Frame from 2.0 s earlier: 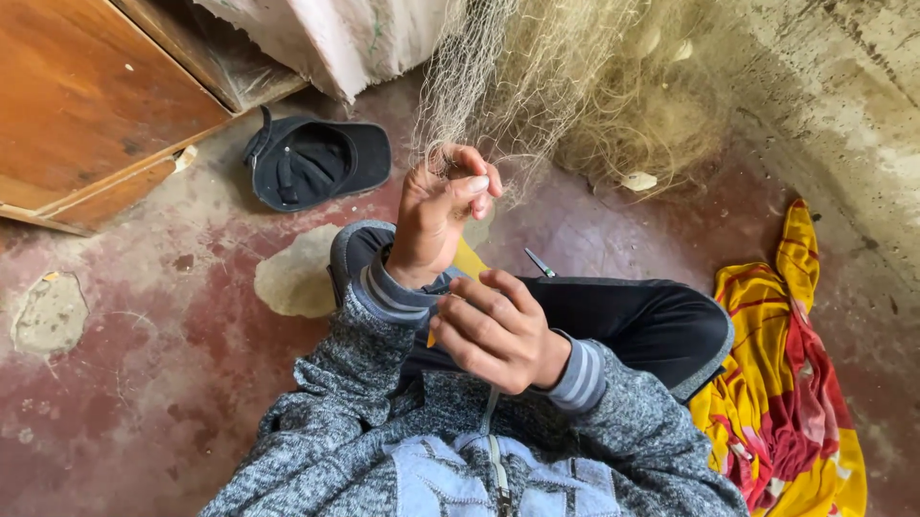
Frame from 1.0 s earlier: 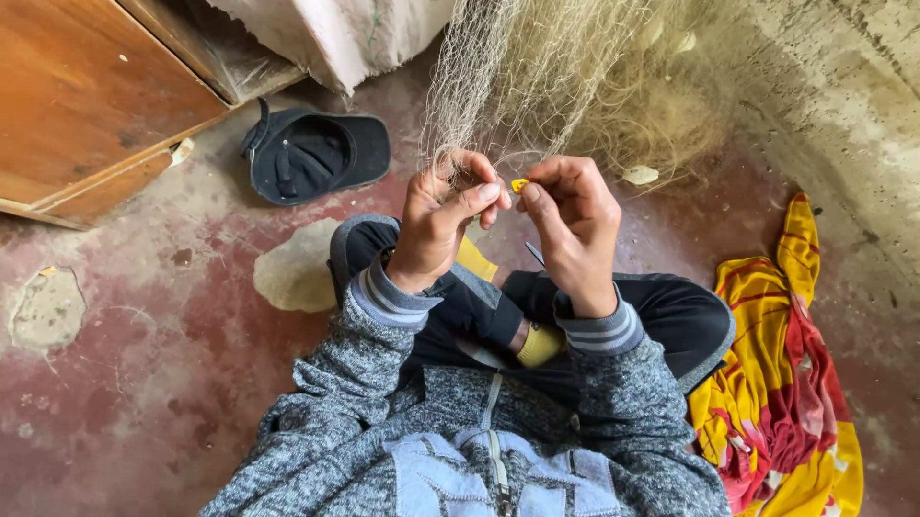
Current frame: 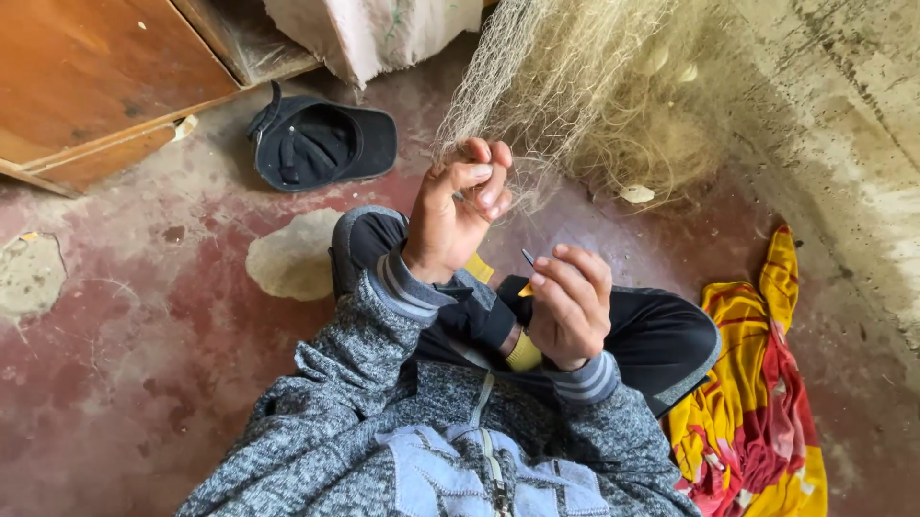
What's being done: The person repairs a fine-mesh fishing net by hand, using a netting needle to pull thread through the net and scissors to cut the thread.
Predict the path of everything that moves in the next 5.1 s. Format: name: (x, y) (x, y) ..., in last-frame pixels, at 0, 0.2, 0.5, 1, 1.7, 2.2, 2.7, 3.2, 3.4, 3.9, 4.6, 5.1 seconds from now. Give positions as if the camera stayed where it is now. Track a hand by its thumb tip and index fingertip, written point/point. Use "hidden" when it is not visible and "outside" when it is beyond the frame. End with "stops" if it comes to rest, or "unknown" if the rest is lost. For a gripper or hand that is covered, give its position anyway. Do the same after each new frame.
fine-mesh fishing net: (553, 83) (560, 82) (560, 90) (556, 102) stops
yellow netting needle: (528, 290) (567, 282) (514, 370) (529, 348) (548, 322) (548, 414) (563, 295) (550, 307) (544, 317) (535, 334) (586, 327) (578, 236)
left hand: (486, 168)/(484, 161) (486, 168)/(495, 162) (506, 170)/(499, 179) (512, 170)/(507, 191) (503, 165)/(510, 177) (514, 170)/(521, 183) (509, 171)/(517, 186) (513, 178)/(523, 189) (513, 180)/(523, 190) (518, 188)/(528, 198) (504, 182)/(518, 186) (505, 183)/(519, 185)
right hand: (535, 289)/(528, 278) (567, 286)/(560, 271) (508, 400)/(508, 400) (623, 414)/(634, 437) (525, 329)/(528, 293) (529, 389)/(516, 372) (535, 278)/(535, 261) (525, 290)/(517, 284) (520, 298)/(510, 292) (514, 315)/(502, 308) (554, 305)/(548, 298) (542, 217)/(547, 193)

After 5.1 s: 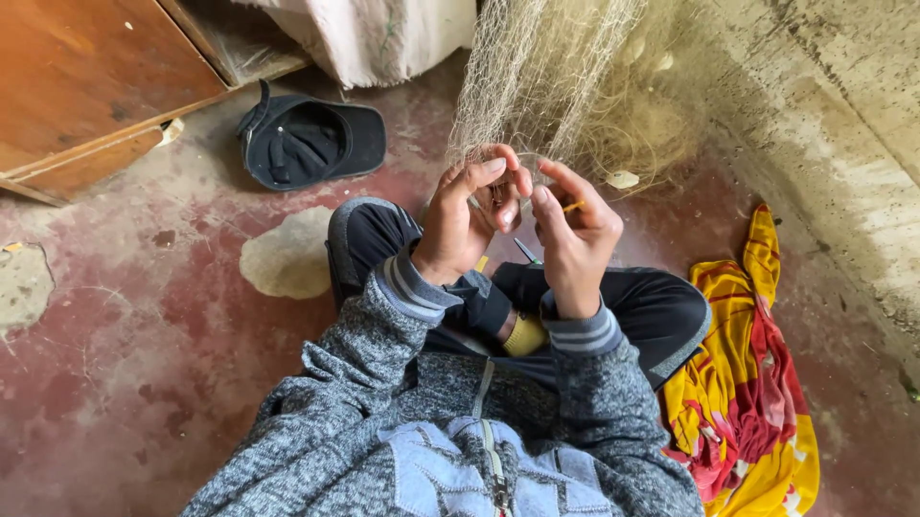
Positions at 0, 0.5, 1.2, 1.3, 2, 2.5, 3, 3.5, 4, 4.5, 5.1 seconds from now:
fine-mesh fishing net: (543, 80) (538, 82) (538, 74) (539, 79) (538, 75) (542, 80) (529, 68) (537, 73) (546, 60) stops
yellow netting needle: (572, 208) (577, 205) (591, 224) (624, 243) (650, 166) (635, 160) (590, 121) (588, 168) (619, 156) (579, 139) (536, 159)
left hand: (500, 160)/(513, 162) (484, 149)/(505, 154) (471, 165)/(513, 161) (469, 167)/(514, 163) (463, 167)/(507, 157) (517, 183)/(515, 163) (504, 159)/(503, 162) (510, 140)/(511, 147) (522, 126)/(521, 134) stops
right hand: (537, 192)/(540, 168) (543, 183)/(540, 187) (557, 204)/(552, 208) (584, 222)/(572, 220) (602, 141)/(584, 142) (582, 139)/(573, 147) (540, 111)/(558, 108) (563, 156)/(556, 151) (626, 146)/(571, 135) (589, 138)/(557, 140) (549, 167)/(539, 157)

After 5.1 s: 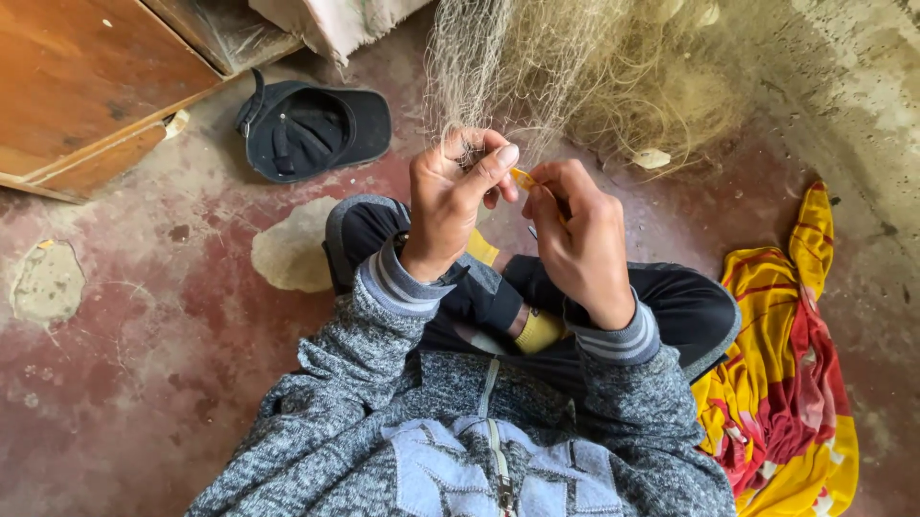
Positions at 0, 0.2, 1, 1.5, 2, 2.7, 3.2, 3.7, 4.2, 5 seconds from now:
fine-mesh fishing net: (535, 68) (536, 68) (534, 71) (537, 73) (531, 78) (539, 78) (530, 80) (522, 82) (513, 84) (513, 89)
yellow netting needle: (526, 181) (521, 178) (522, 186) (489, 190) (505, 204) (642, 207) (755, 193) (754, 228) (752, 253) (575, 199)
left hand: (514, 151)/(512, 152) (509, 151)/(509, 155) (496, 147)/(504, 152) (498, 154)/(503, 161) (509, 163)/(512, 171) (504, 152)/(503, 156) (488, 153)/(491, 157) (469, 136)/(483, 168) (467, 147)/(483, 156) (468, 159)/(475, 163)
right hand: (541, 190)/(530, 179) (531, 188)/(521, 178) (521, 180)/(532, 163) (497, 192)/(489, 173) (509, 200)/(512, 211) (652, 224)/(675, 207) (776, 212)/(735, 196) outside (705, 267)/(704, 264) (531, 213)/(526, 194)

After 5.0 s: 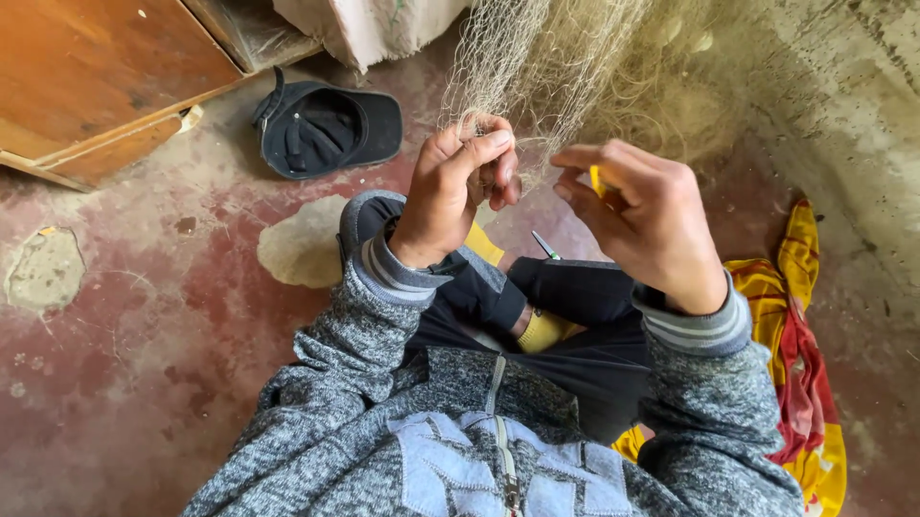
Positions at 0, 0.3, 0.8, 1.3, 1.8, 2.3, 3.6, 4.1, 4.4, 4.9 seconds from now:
fine-mesh fishing net: (549, 72) (554, 73) (558, 70) (581, 73) (563, 56) (553, 39) (539, 16) (533, 19) (535, 18) (543, 17)
yellow netting needle: (597, 181) (617, 167) (625, 194) (564, 270) (663, 272) (596, 346) (633, 411) stops
black-handled scissors: (553, 256) (553, 256) (553, 256) (553, 256) (553, 256) (553, 256) (553, 256) (527, 235) (513, 224) (545, 190)
left hand: (502, 136)/(508, 141) (508, 138)/(514, 144) (522, 144)/(528, 144) (558, 161)/(559, 165) (507, 134)/(513, 134) (486, 130)/(486, 150) (474, 89)/(482, 80) (466, 87)/(473, 81) (469, 90)/(476, 86) (452, 90)/(457, 89)
right hand: (561, 186)/(557, 169) (566, 180)/(564, 176) (568, 194)/(566, 197) (529, 264)/(520, 256) (640, 235)/(611, 231) (558, 298)/(547, 237) (555, 233)/(573, 224) (538, 233)/(546, 233) (519, 238)/(525, 239) (551, 228)/(546, 210)

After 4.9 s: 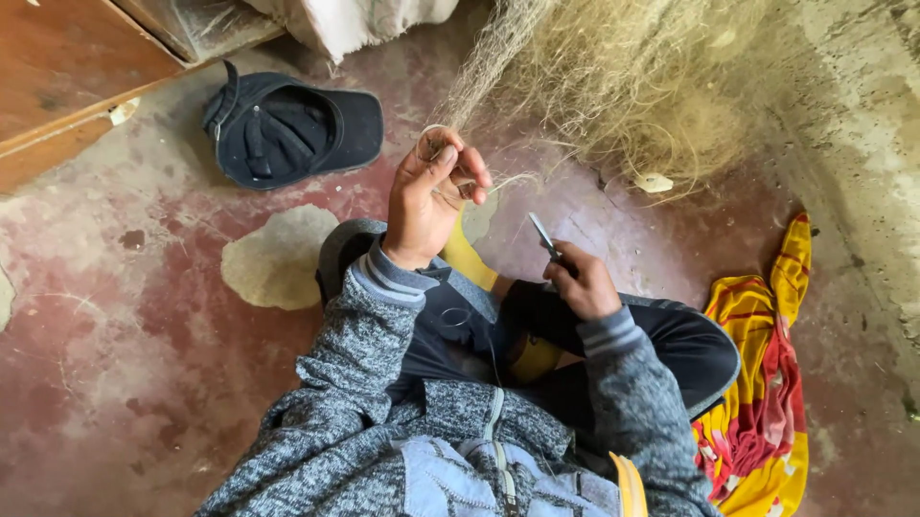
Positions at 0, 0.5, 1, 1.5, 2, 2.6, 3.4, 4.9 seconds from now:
fine-mesh fishing net: (568, 69) (577, 71) (576, 75) (576, 76) (585, 77) (580, 74) (583, 72) (575, 103)
black-handled scissors: (551, 248) (541, 297) (539, 179) (538, 174) (563, 219) (555, 184) (543, 180) (561, 261)
left hand: (451, 149)/(457, 147) (458, 154)/(463, 150) (461, 162)/(467, 159) (463, 164)/(469, 159) (465, 167)/(471, 162) (463, 167)/(468, 163) (467, 170)/(470, 167) (458, 183)/(461, 183)
right hand: (550, 267)/(545, 246) (528, 343)/(522, 283) (515, 207)/(546, 171) (518, 198)/(542, 168) (533, 234)/(569, 201) (540, 204)/(565, 172) (525, 201)/(548, 170) outside

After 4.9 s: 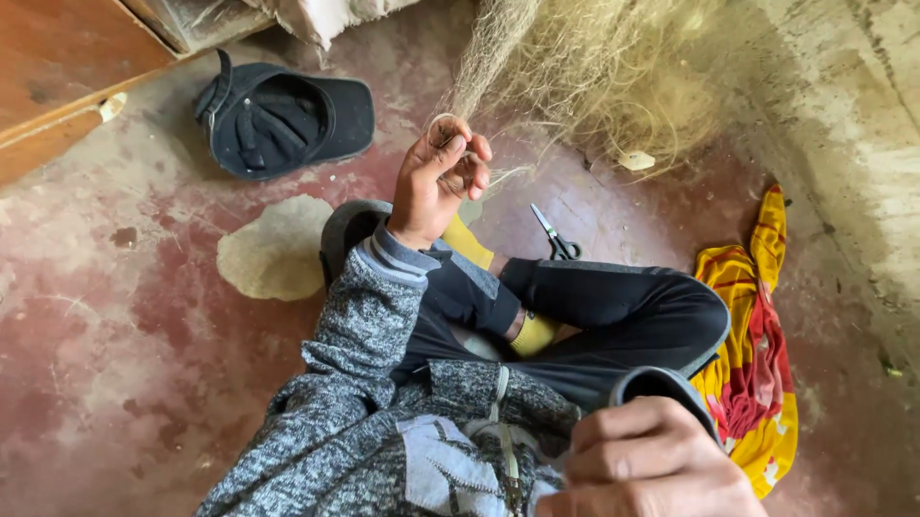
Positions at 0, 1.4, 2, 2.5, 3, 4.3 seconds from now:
fine-mesh fishing net: (568, 60) (554, 102) (601, 173) (590, 176) (611, 144) (638, 87)
yellow netting needle: hidden hidden hidden hidden (754, 119) (831, 162)
left hand: (461, 145)/(464, 145) (481, 166)/(496, 163) (493, 217)/(573, 219) (525, 205)/(537, 226) (561, 199)/(567, 171) (548, 175)/(553, 191)
right hand: outside/(570, 506) (739, 36)/(682, 116) unknown

